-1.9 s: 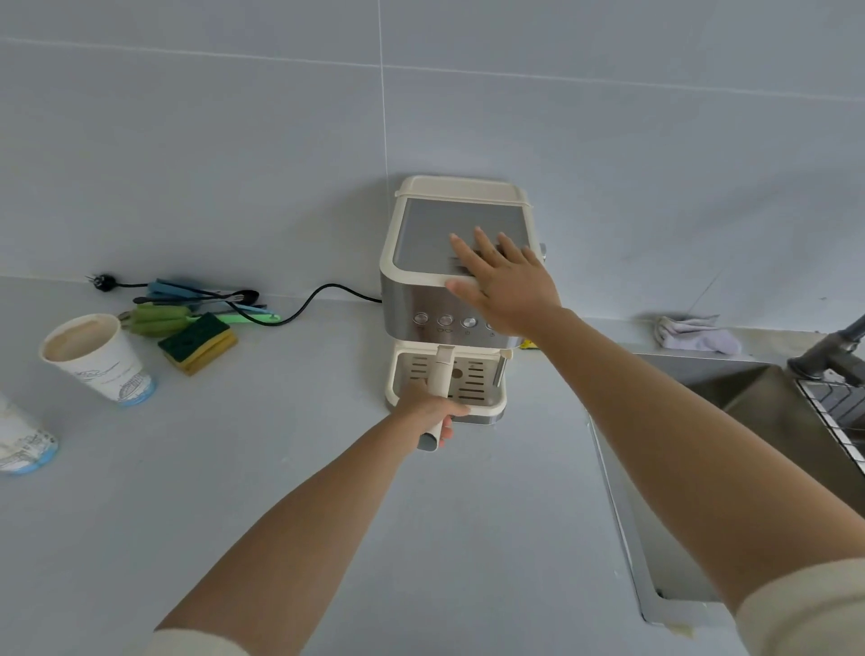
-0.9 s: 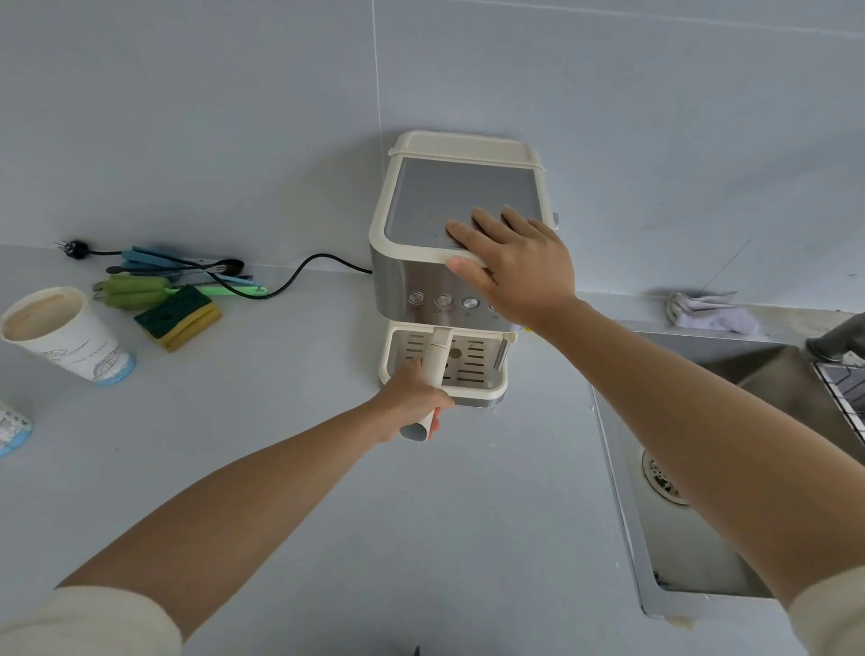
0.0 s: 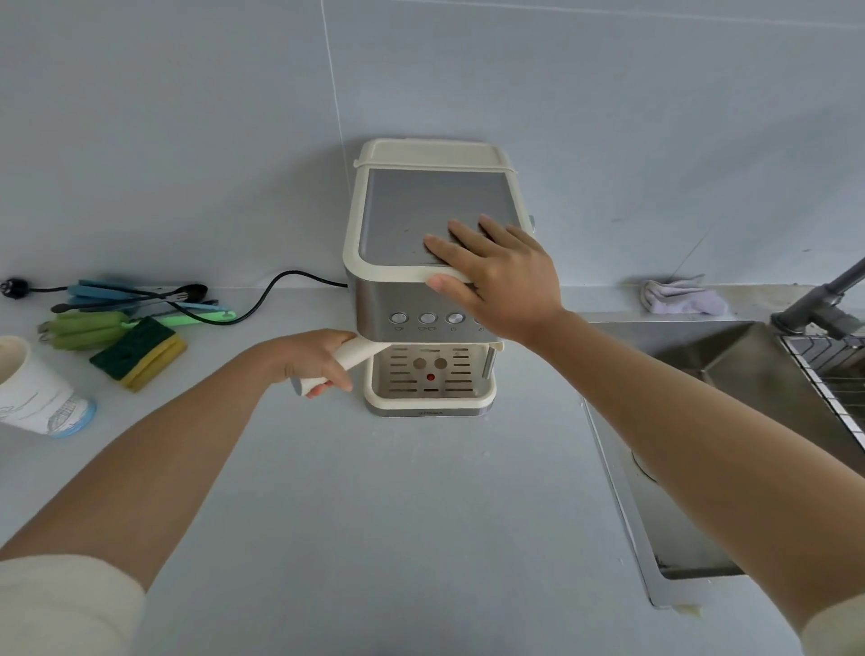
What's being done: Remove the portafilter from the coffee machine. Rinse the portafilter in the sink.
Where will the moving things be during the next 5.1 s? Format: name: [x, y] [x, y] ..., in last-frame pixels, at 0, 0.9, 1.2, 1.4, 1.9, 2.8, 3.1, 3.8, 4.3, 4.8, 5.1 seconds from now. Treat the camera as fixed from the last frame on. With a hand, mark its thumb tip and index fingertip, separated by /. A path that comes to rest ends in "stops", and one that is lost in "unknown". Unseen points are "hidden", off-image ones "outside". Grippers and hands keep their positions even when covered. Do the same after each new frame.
portafilter with cream handle: [358, 350] [411, 421] [436, 460] [460, 474] [537, 455] [775, 384] [800, 364] [790, 341] [786, 341] [789, 355] [794, 363]
dark gray faucet lever: [854, 329] [854, 329] [854, 329] [854, 329] [854, 329] [854, 329] [854, 329] outside outside stops
left hand: [348, 387]/[363, 362] [417, 475]/[405, 464] [450, 518]/[434, 509] [479, 529]/[463, 522] [548, 513]/[532, 500] [784, 432]/[779, 423] [817, 410]/[798, 399] [810, 382]/[790, 371] [803, 384]/[787, 373] [805, 400]/[790, 388] [809, 407]/[794, 396]
right hand: [433, 271]/[436, 242] [431, 273]/[429, 235] [436, 274]/[436, 214] [471, 300]/[491, 228] [598, 390]/[650, 332] outside outside outside outside outside outside

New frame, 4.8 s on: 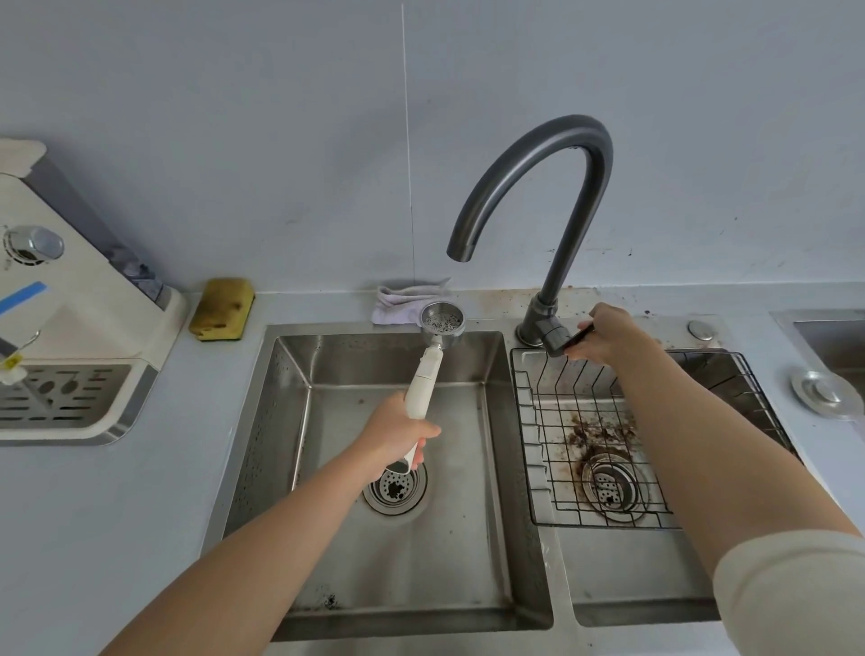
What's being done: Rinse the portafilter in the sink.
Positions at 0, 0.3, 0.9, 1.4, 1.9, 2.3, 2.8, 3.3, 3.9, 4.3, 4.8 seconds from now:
portafilter with cream handle: [424, 379] [424, 389] [425, 400] [429, 414] [439, 400] [425, 391] [411, 411] [433, 419] [451, 386] [434, 371] [422, 359]
left hand: [432, 432]/[420, 418] [433, 441]/[417, 427] [431, 455]/[419, 438] [436, 470]/[429, 448] [447, 457]/[444, 430] [419, 441]/[415, 407] [417, 459]/[411, 453] [448, 470]/[453, 452] [477, 455]/[475, 423] [445, 426]/[441, 400] [414, 400]/[409, 382]
right hand: [586, 320]/[576, 320] [586, 322]/[578, 320] [582, 308]/[579, 322] [437, 397]/[430, 396] [435, 388]/[435, 380] [424, 382]/[423, 370] [411, 396]/[409, 396] [425, 392]/[443, 388] [442, 375]/[461, 347] [432, 364]/[434, 346] [421, 354]/[427, 335]

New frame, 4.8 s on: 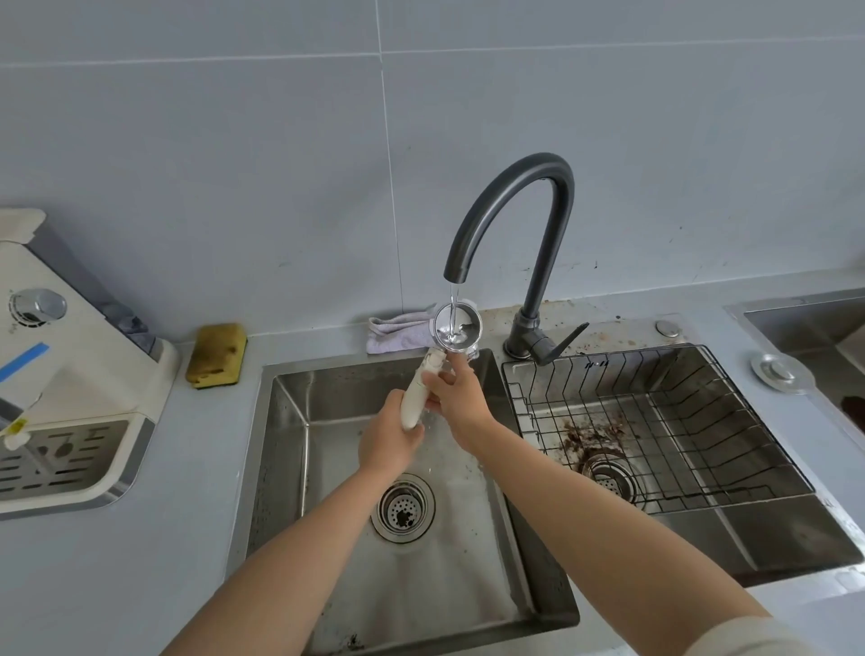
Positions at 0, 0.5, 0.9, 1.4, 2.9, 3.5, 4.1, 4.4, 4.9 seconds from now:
portafilter with cream handle: [424, 379] [416, 392] [419, 422] [434, 438] [447, 359] [453, 304] [460, 284] [463, 289] [448, 341]
left hand: [420, 419]/[413, 403] [395, 440]/[391, 424] [412, 473]/[414, 451] [445, 494]/[443, 477] [449, 402]/[460, 391] [443, 325]/[466, 327] [442, 301]/[465, 304] [444, 309]/[473, 315] [448, 369]/[453, 367]
right hand: [423, 374]/[427, 356] [413, 386]/[414, 378] [417, 406]/[419, 406] [432, 402]/[435, 402] [443, 327]/[453, 326] [458, 269]/[464, 267] [470, 246]/[457, 241] [480, 255]/[461, 250] [459, 310]/[439, 310]

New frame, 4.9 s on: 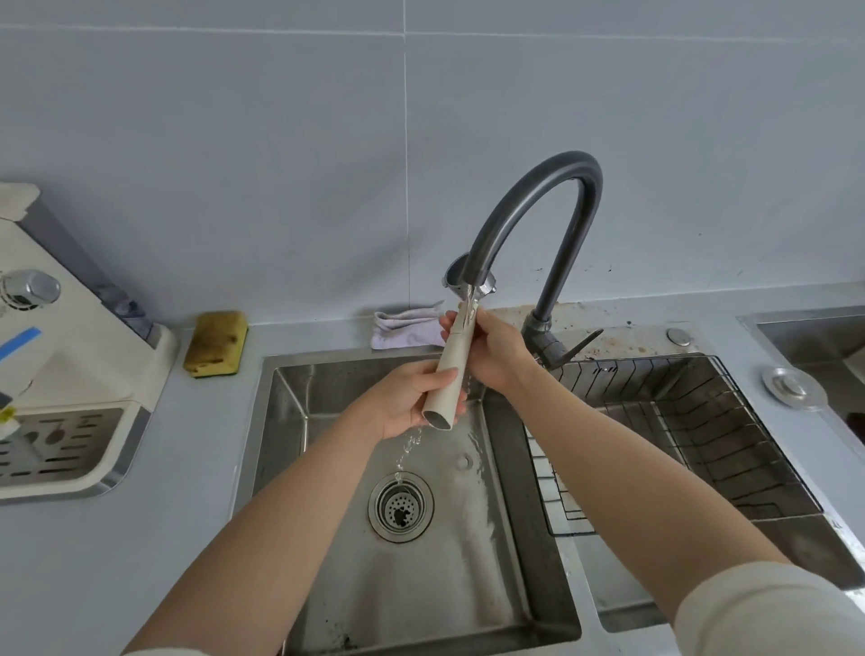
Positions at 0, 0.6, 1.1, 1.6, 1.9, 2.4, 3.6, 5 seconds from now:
portafilter with cream handle: [459, 344] [452, 409] [444, 433] [436, 418] [438, 410] [440, 406] [413, 410] [375, 437]
left hand: [458, 373]/[463, 371] [468, 466]/[460, 444] [452, 490]/[451, 474] [452, 477]/[436, 462] [448, 469]/[438, 453] [449, 466]/[441, 448] [419, 471]/[421, 449] [387, 494]/[382, 482]
right hand: [471, 311]/[451, 310] [459, 377]/[438, 378] [450, 395]/[433, 402] [533, 379]/[544, 363] [560, 343]/[607, 337] [559, 326]/[590, 329] [408, 408]/[407, 404] [363, 433]/[351, 395]

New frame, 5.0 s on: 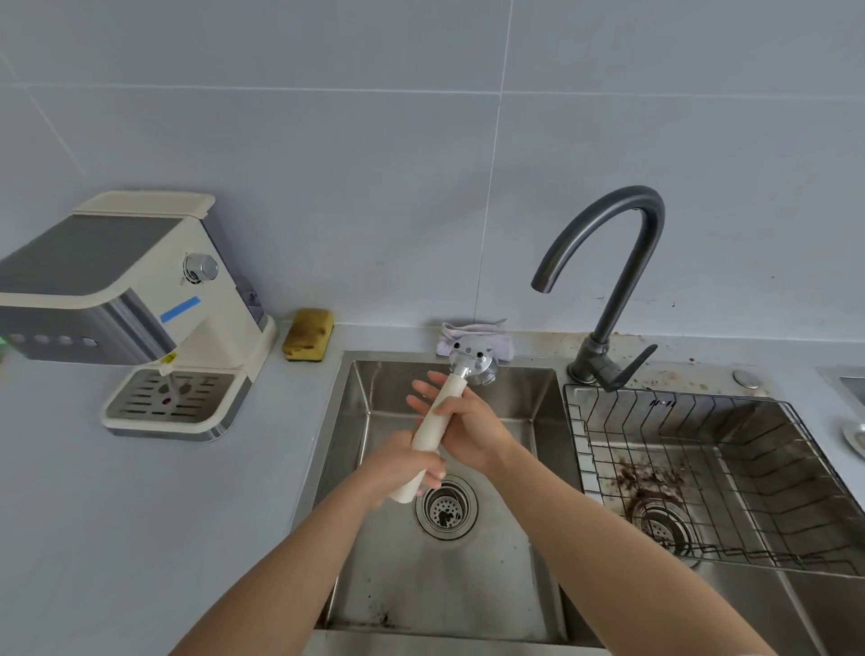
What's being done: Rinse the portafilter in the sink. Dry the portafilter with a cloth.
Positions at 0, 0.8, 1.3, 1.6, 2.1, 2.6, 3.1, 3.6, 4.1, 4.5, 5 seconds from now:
portafilter with cream handle: [439, 417] [397, 405] [400, 418] [400, 412] [415, 408] [426, 413] [434, 426] [424, 446] [433, 469] [443, 444] [435, 411]
pale lavender cloth: [476, 338] [476, 338] [461, 343] [461, 342] [436, 364] [437, 364] [484, 345] [504, 383] [452, 417] [494, 385] [471, 381]
left hand: [445, 468]/[442, 458] [400, 444]/[396, 443] [399, 449]/[391, 446] [397, 447]/[389, 446] [410, 448]/[405, 444] [423, 455]/[420, 450] [423, 475]/[423, 463] [403, 495]/[401, 480] [400, 496]/[398, 475] [425, 497]/[426, 491] [434, 460]/[434, 450]
right hand: [430, 412]/[424, 378] [458, 355]/[464, 321] [464, 352]/[448, 327] [467, 342]/[447, 326] [430, 365]/[420, 339] [442, 383]/[429, 356] [477, 347]/[473, 314] [490, 357]/[482, 351] [446, 433]/[434, 420] [473, 354]/[466, 357] [473, 363]/[466, 356]

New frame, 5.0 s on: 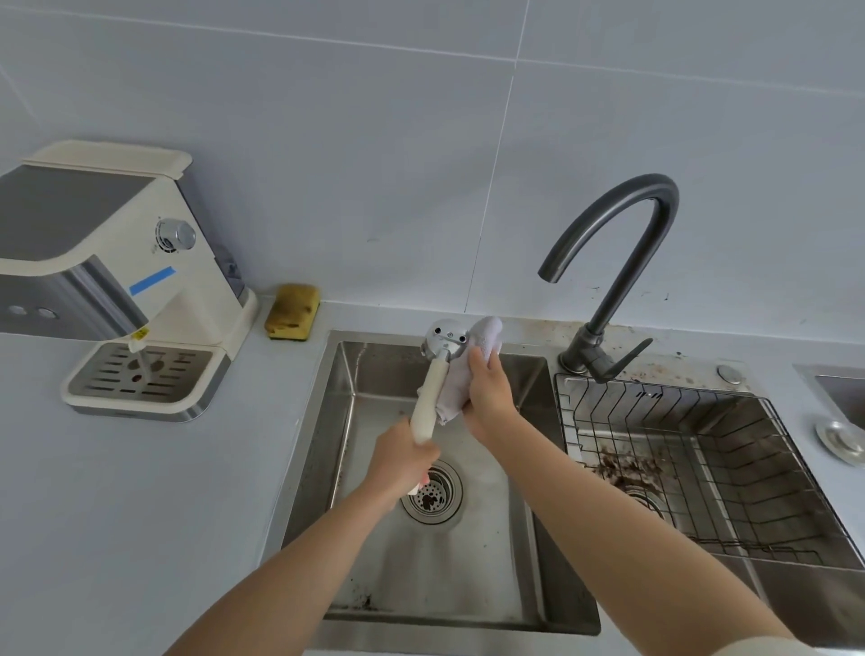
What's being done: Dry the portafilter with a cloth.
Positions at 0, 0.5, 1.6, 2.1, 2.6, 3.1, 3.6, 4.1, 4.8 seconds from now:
portafilter with cream handle: [428, 399] [430, 407] [455, 391] [448, 367] [445, 371] [409, 388] [406, 375] [385, 389] [403, 423]
pale lavender cloth: [466, 369] [429, 362] [462, 364] [438, 383] [435, 414] [418, 450] [418, 433] [465, 413] [459, 362]
left hand: [426, 449]/[426, 439] [452, 444]/[449, 438] [433, 395]/[431, 386] [416, 365]/[408, 351] [420, 390]/[446, 403] [433, 400]/[430, 409] [426, 375]/[423, 390] [399, 369]/[401, 388] [417, 450]/[421, 432]
right hand: [469, 351]/[462, 343] [420, 389]/[412, 363] [441, 358]/[452, 368] [413, 382]/[415, 385] [416, 414]/[418, 402] [399, 461]/[426, 425] [401, 450]/[411, 396] [449, 424]/[460, 377] [455, 388]/[439, 349]

